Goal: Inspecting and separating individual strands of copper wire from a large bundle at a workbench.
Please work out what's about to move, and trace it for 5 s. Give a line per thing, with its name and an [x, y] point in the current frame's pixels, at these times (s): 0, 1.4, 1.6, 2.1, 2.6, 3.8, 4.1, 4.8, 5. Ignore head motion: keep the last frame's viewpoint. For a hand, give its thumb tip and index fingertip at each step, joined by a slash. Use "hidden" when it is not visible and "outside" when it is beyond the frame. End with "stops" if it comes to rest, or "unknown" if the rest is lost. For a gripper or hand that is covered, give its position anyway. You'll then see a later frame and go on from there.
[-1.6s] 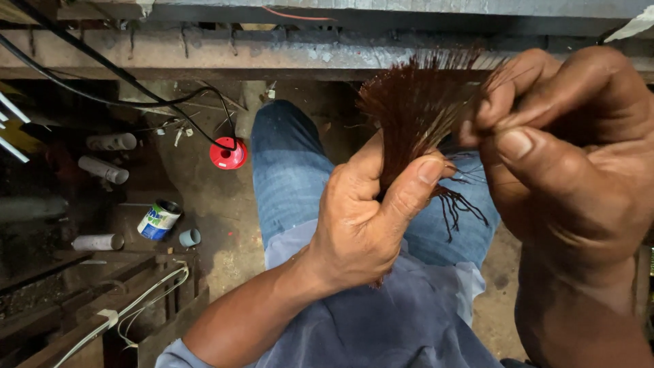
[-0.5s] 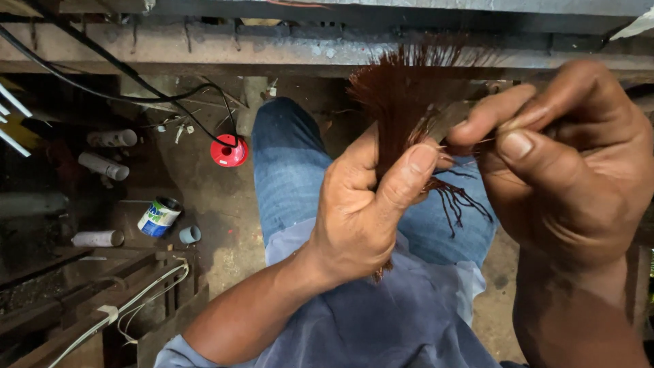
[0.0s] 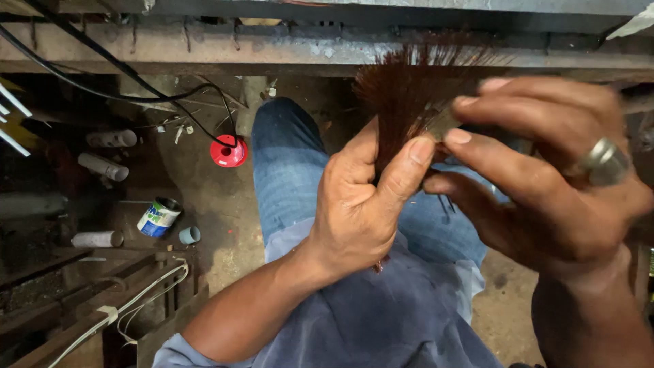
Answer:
bundle of copper wire strands: [402, 121] [387, 125] [400, 133] [397, 136] [382, 134] [378, 144] [376, 142] [377, 146] [386, 149]
left hand: [420, 155]/[437, 142] [429, 163]/[426, 158] [429, 166]/[433, 146] [427, 170]/[423, 161] [414, 168]/[408, 169] [415, 178]/[410, 177] [413, 176]/[407, 179] [410, 169]/[420, 173] [414, 175]/[432, 180]
right hand: [421, 172]/[453, 144] [452, 141]/[455, 151] [466, 148]/[470, 200] [450, 159]/[457, 200] [435, 173]/[433, 174] [442, 176]/[449, 193] [455, 166]/[455, 205] [447, 176]/[444, 183] [445, 184]/[438, 202]

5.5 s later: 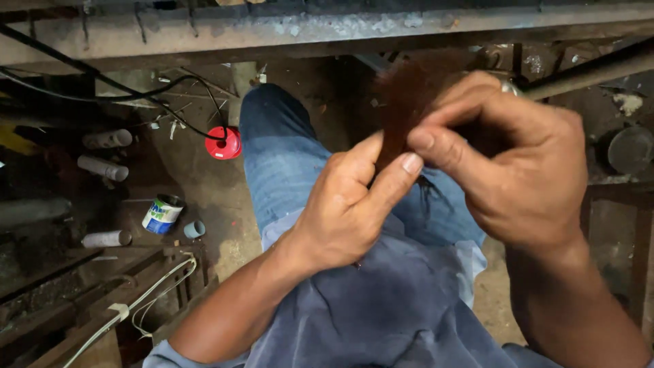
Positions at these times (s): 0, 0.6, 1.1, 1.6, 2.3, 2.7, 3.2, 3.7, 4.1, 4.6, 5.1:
bundle of copper wire strands: [400, 128] [395, 107] [386, 104] [376, 99] [377, 104] [368, 105] [368, 106] [378, 109] [371, 106] stops
left hand: [410, 169]/[419, 160] [411, 154]/[417, 112] [407, 145]/[421, 124] [401, 138]/[411, 119] [407, 145]/[412, 120] [400, 142]/[411, 128] [399, 142]/[408, 123] [404, 146]/[410, 115] [397, 142]/[411, 127] [402, 143]/[412, 116] [398, 143]/[408, 127]
right hand: [417, 148]/[428, 137] [438, 132]/[451, 127] [438, 131]/[450, 122] [450, 120]/[471, 103] [450, 118]/[462, 89] [447, 118]/[463, 97] [444, 123]/[477, 85] [429, 119]/[443, 97] [448, 114]/[464, 93] [435, 125]/[446, 92] [443, 119]/[470, 92]

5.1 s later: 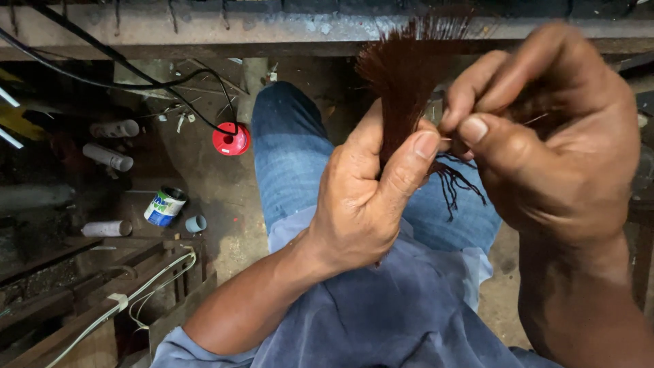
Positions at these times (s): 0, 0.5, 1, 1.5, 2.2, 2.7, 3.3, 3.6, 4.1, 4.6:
bundle of copper wire strands: [402, 110] [415, 115] [409, 112] [408, 111] [395, 121] [388, 121] [376, 123] [383, 131] [393, 133] [389, 129]
left hand: [426, 148]/[435, 133] [435, 150]/[442, 107] [429, 149]/[438, 137] [422, 152]/[438, 138] [421, 149]/[423, 132] [420, 149]/[421, 138] [417, 161]/[416, 141] [433, 163]/[429, 158] [443, 167]/[443, 154] [439, 160]/[438, 157]
right hand: [469, 126]/[499, 101] [469, 107]/[487, 85] [471, 110]/[487, 90] [470, 134]/[495, 113] [488, 135]/[509, 120] [481, 165]/[560, 90] [468, 153]/[466, 156] [472, 147]/[472, 155] [474, 144]/[479, 185] [464, 142]/[462, 167]

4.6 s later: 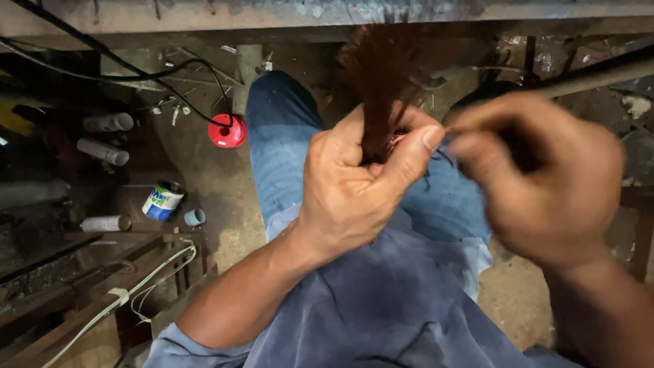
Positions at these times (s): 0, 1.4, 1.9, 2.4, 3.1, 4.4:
bundle of copper wire strands: [379, 112] [393, 115] [390, 113] [390, 113] [393, 113] [428, 124]
left hand: [430, 142]/[429, 139] [444, 147]/[442, 145] [440, 146]/[441, 143] [440, 145]/[438, 145] [443, 146]/[439, 150] [436, 165]/[461, 147]
right hand: [457, 124]/[456, 150] [481, 133]/[485, 164] [477, 128]/[475, 167] [481, 134]/[485, 166] [466, 139]/[472, 143] [476, 119]/[466, 144]

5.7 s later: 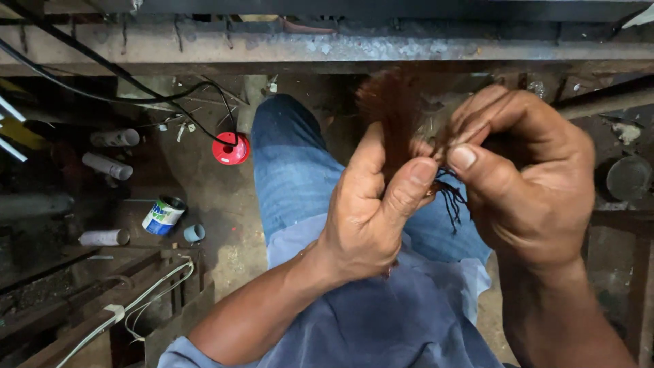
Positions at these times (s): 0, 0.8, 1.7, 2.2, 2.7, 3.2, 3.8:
bundle of copper wire strands: [398, 138] [390, 153] [384, 148] [384, 146] [376, 144] [370, 140] [370, 141]
left hand: [426, 174]/[429, 147] [418, 181]/[412, 161] [417, 180]/[414, 160] [416, 177]/[416, 157] [409, 173]/[408, 148] [400, 163]/[397, 143] [402, 168]/[398, 145]
right hand: [461, 157]/[471, 148] [468, 152]/[505, 121] [454, 159]/[473, 148] [474, 153]/[483, 139] [486, 146]/[493, 130] [482, 148]/[490, 133] [484, 142]/[489, 123]

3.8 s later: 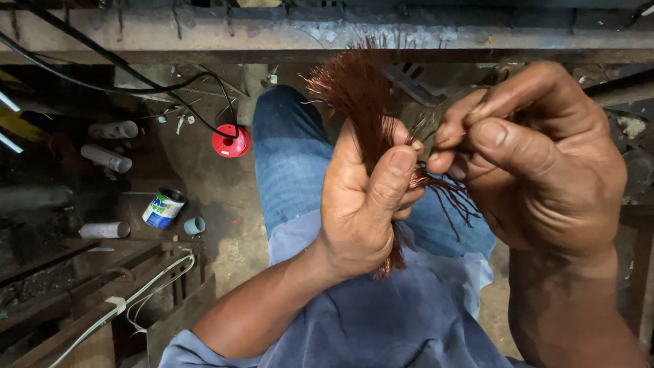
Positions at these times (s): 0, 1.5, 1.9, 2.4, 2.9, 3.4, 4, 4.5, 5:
bundle of copper wire strands: [371, 131] [371, 133] [376, 140] [378, 137] [385, 145] [375, 138] [372, 134] [381, 137] [377, 137]
left hand: [404, 159]/[399, 135] [410, 162]/[401, 139] [417, 166]/[408, 143] [420, 168]/[414, 144] [427, 172]/[420, 152] [417, 166]/[412, 143] [420, 162]/[411, 137] [427, 167]/[422, 144] [422, 166]/[416, 142]
right hand: [490, 131]/[496, 110] [493, 130]/[496, 113] [480, 142]/[500, 116] [468, 146]/[490, 122] [469, 140]/[489, 124] [480, 142]/[489, 123] [477, 147]/[510, 110] [459, 138]/[475, 121] [459, 139]/[467, 125]

